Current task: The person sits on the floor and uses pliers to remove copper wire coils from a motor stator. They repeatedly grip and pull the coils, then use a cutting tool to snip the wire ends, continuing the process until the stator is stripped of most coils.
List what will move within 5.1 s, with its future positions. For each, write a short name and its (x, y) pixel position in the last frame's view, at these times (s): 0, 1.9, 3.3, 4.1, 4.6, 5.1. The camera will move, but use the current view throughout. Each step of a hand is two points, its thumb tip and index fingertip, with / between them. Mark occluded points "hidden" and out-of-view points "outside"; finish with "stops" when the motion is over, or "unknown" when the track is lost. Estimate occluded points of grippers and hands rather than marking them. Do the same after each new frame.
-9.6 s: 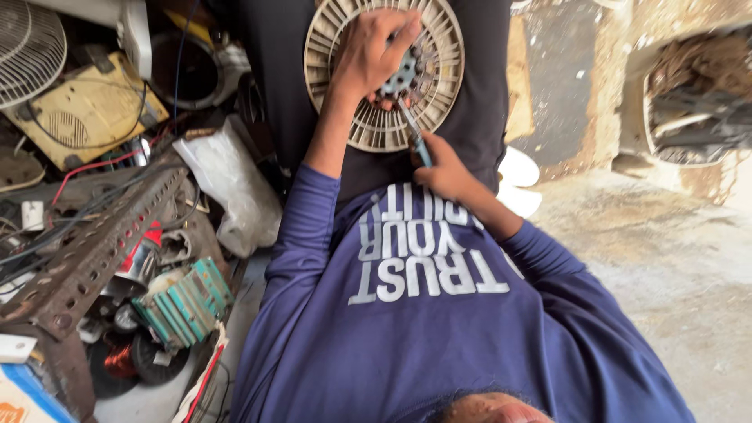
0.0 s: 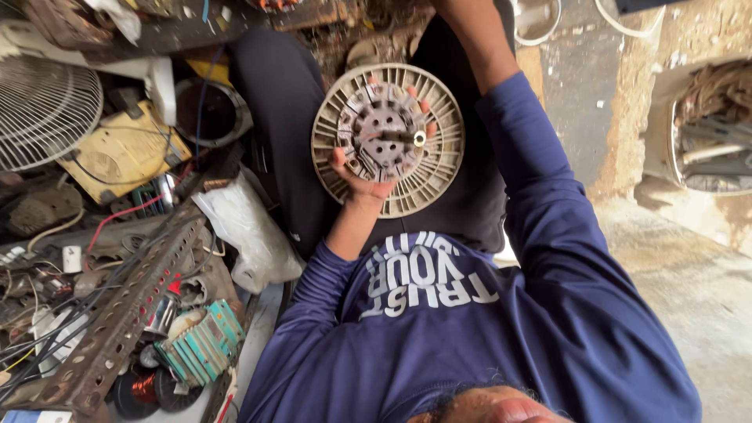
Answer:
round metal motor stator: (382, 134) (387, 175) stops
cutter with red and yellow handles: hidden hidden (428, 255) (443, 238) (456, 244) (431, 230)
left hand: (337, 152)/(378, 83) (372, 207)/(357, 178) (414, 236)/(443, 227) (432, 236)/(443, 214) (438, 244)/(449, 220) (408, 201)/(437, 205)

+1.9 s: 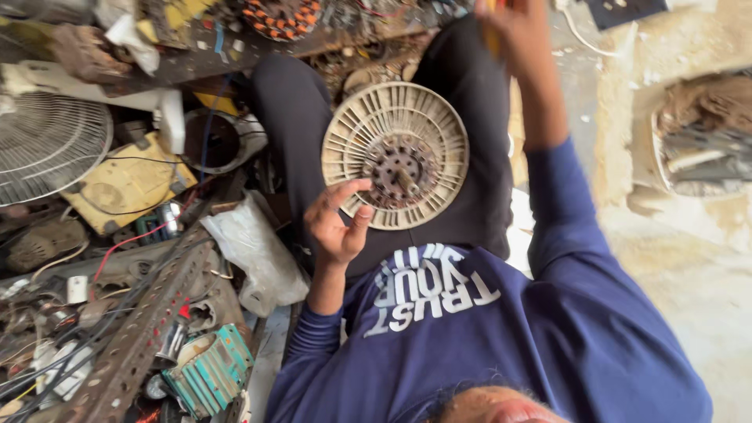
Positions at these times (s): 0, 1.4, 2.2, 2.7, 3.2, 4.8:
cutter with red and yellow handles: hidden (426, 251) (440, 237) (452, 242) (428, 232) (456, 220)
left hand: (373, 206)/(358, 181) (413, 233)/(439, 224) (429, 234)/(438, 216) (435, 241)/(444, 221) (405, 204)/(432, 206) unknown

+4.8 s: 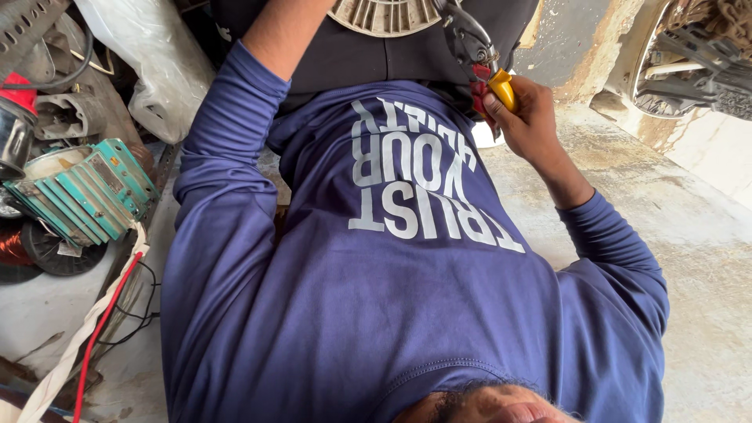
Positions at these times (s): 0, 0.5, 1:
cutter with red and yellow handles: (482, 65) (485, 57) (453, 50)
right hand: (484, 93)/(481, 93) (487, 86)/(483, 83) (460, 86)/(458, 83)

